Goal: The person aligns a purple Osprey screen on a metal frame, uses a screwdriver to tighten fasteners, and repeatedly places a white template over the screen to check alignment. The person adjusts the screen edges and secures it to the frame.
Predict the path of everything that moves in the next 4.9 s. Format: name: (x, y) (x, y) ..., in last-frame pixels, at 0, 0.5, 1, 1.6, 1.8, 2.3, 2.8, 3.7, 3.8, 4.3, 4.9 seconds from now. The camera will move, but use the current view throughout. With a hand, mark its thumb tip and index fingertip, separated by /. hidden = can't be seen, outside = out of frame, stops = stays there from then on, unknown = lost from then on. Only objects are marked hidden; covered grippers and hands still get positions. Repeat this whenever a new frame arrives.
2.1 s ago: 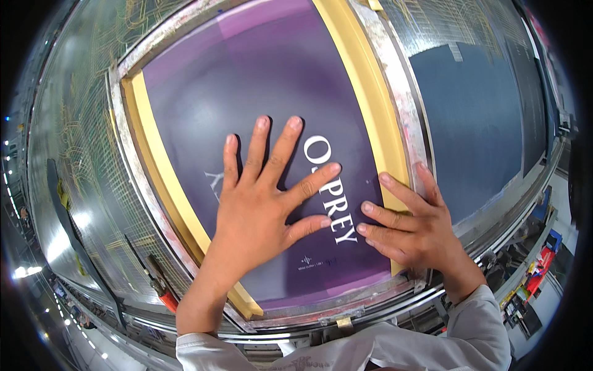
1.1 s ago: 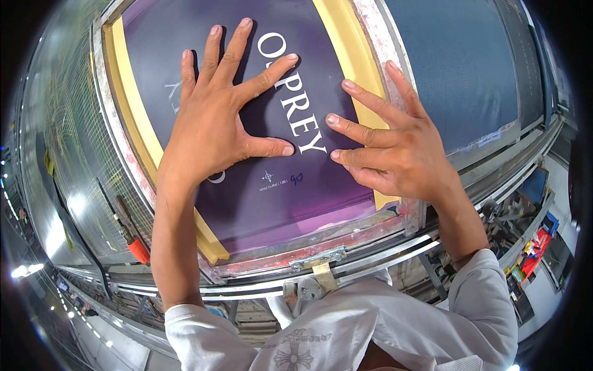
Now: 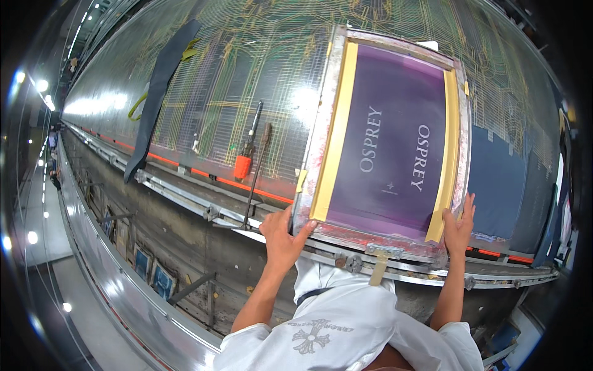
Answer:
orange-handled screwdriver: (248, 146) (241, 138) (297, 269) (309, 266) (309, 264) (302, 274) (298, 275) (298, 275) (297, 275) (366, 311) (411, 297)
left hand: (313, 224)/(298, 208) (246, 142)/(232, 140) (296, 277)/(299, 268) (313, 274)/(311, 263) (310, 275)/(309, 266) (290, 281)/(312, 274) (288, 286)/(310, 280) (292, 284)/(307, 279) (292, 284)/(306, 279) (356, 318)/(366, 311) (402, 303)/(407, 297)
right hand: (445, 212)/(463, 190) (448, 201)/(468, 182) (387, 204)/(383, 189) (279, 187)/(305, 179) (278, 186)/(303, 178) (286, 199)/(313, 185) (282, 195)/(313, 186) (288, 198)/(309, 192) (287, 198)/(308, 192) (407, 165)/(407, 146) (446, 181)/(472, 151)

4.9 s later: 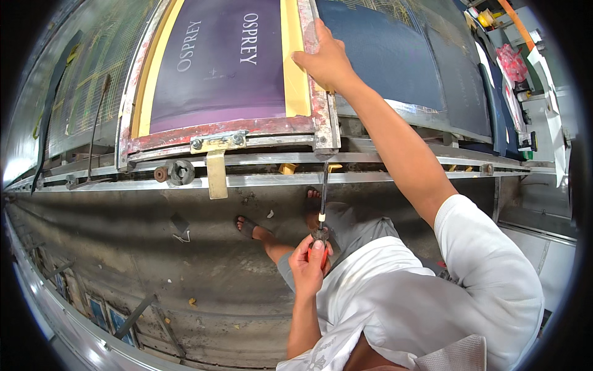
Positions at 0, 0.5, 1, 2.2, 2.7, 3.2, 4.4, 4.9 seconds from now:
orange-handled screwdriver: (322, 224) (326, 220) (329, 220) (330, 217) (329, 220) (328, 220) (109, 92) (109, 92)
purple Osprey printing screen in metal frame: (222, 37) (222, 37) (222, 37) (222, 37) (222, 37) (222, 37) (230, 44) (219, 52)
left hand: (316, 240)/(324, 231) (311, 238)/(336, 230) (312, 237)/(340, 229) (312, 235)/(333, 225) (321, 240)/(333, 227) (328, 240)/(323, 225) (150, 94)/(143, 98) (142, 118)/(129, 109)
right hand: (294, 57)/(320, 22) (295, 55)/(321, 26) (297, 55)/(323, 27) (297, 56)/(326, 28) (297, 56)/(325, 29) (297, 58)/(326, 30) (320, 61)/(339, 42) (305, 74)/(331, 48)

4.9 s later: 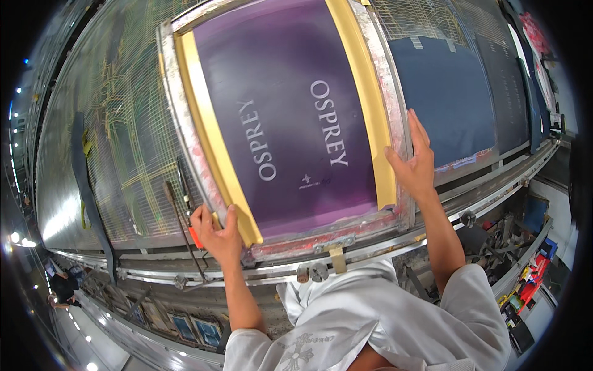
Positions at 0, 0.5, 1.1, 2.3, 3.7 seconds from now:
left hand: (231, 210)/(209, 202) (228, 213)/(197, 199) (223, 212)/(198, 196) (253, 182)/(250, 163) (272, 158)/(264, 126)
right hand: (390, 149)/(408, 113) (383, 155)/(396, 116) (333, 219)/(321, 178) (314, 152)/(305, 106) (320, 154)/(312, 117)

